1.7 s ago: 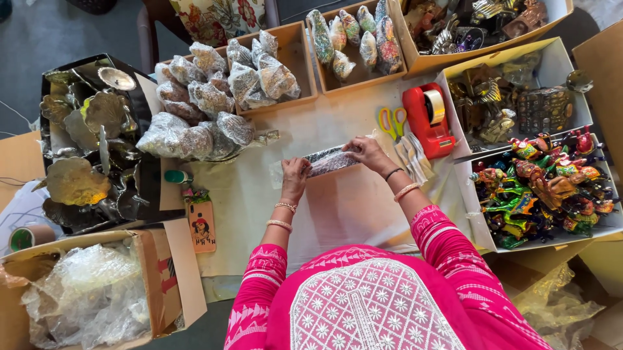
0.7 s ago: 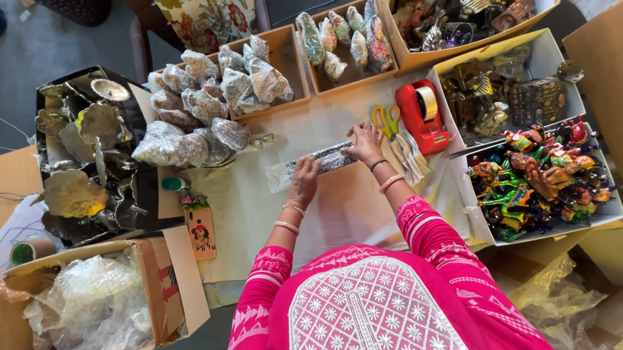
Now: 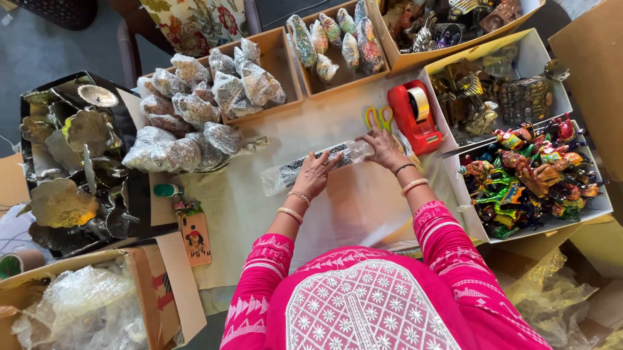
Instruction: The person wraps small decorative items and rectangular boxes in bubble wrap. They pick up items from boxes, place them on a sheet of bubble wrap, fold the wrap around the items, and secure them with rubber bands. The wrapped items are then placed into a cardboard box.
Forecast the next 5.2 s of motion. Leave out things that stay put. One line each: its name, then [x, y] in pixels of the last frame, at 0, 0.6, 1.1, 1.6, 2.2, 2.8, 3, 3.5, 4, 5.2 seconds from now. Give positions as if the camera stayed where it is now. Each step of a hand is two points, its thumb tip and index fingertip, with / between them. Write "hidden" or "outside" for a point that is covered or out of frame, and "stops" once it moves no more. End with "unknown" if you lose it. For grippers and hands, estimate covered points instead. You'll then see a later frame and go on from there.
right hand: [365, 165]/[355, 138] [353, 151]/[360, 144] [352, 151]/[356, 142] [356, 145]/[353, 147] [346, 153]/[344, 146] [348, 165]/[346, 141] [366, 144]/[363, 137] [339, 154]/[341, 148] [343, 153]/[343, 146] [444, 121]/[448, 123]

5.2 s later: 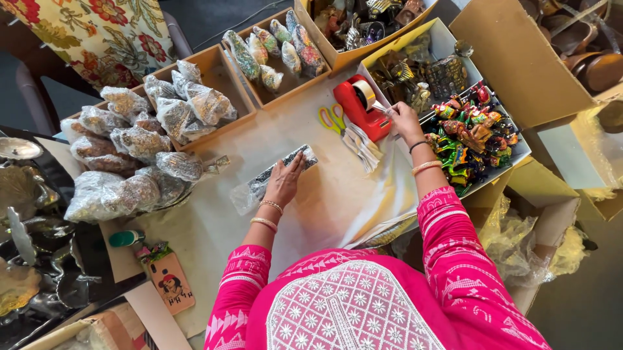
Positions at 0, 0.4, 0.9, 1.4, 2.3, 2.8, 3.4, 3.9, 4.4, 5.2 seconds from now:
bubble-wrapped black-and-white rectangular box: [282, 171] [282, 171] [281, 173] [279, 173] [279, 172] [279, 174] [278, 176] [269, 179] stops
strip of clear tape: [382, 108] [391, 125] [385, 149] [307, 152] [306, 154] hidden hidden hidden hidden hidden
left hand: [289, 176]/[304, 156] [289, 176]/[305, 156] [290, 176]/[304, 157] [291, 175]/[301, 159] [289, 176]/[298, 156] [288, 177]/[299, 157] [272, 170]/[274, 156] [243, 206]/[211, 201] [246, 209]/[241, 200] [244, 202]/[237, 198]
right hand: [387, 111]/[390, 112] [391, 125]/[397, 122] [383, 146]/[385, 144] [307, 151]/[311, 150] [302, 156]/[309, 150] [307, 163]/[312, 149] [301, 164]/[296, 161] [273, 180]/[275, 165] [260, 191]/[270, 169] [256, 193]/[271, 168]

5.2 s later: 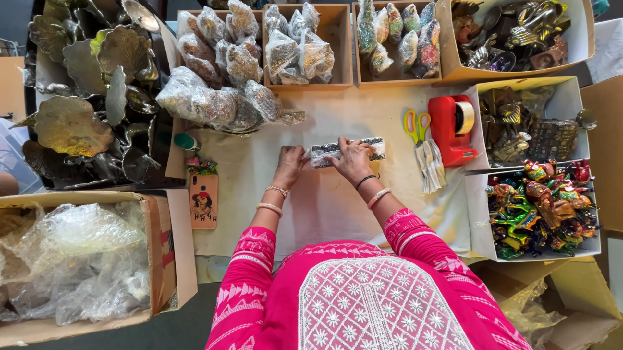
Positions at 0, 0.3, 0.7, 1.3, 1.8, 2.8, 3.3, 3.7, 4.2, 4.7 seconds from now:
bubble-wrapped black-and-white rectangular box: [346, 152] [346, 152] [348, 151] [347, 151] [350, 151] [355, 150] [351, 145] stops
left hand: [307, 160]/[304, 153] [311, 151]/[310, 151] [325, 160]/[325, 157] [330, 173]/[332, 154] [316, 158]/[328, 154] [323, 156]/[329, 138] [329, 164]/[322, 154] [326, 163]/[324, 154] [329, 162]/[323, 161] [329, 182]/[327, 176]
right hand: [325, 157]/[350, 141] [325, 156]/[350, 140] [328, 155]/[351, 141] [331, 156]/[350, 141] [329, 156]/[351, 141] [330, 158]/[352, 141] [334, 162]/[347, 139] [342, 163]/[347, 154] [336, 178]/[342, 163] [336, 182]/[341, 163]

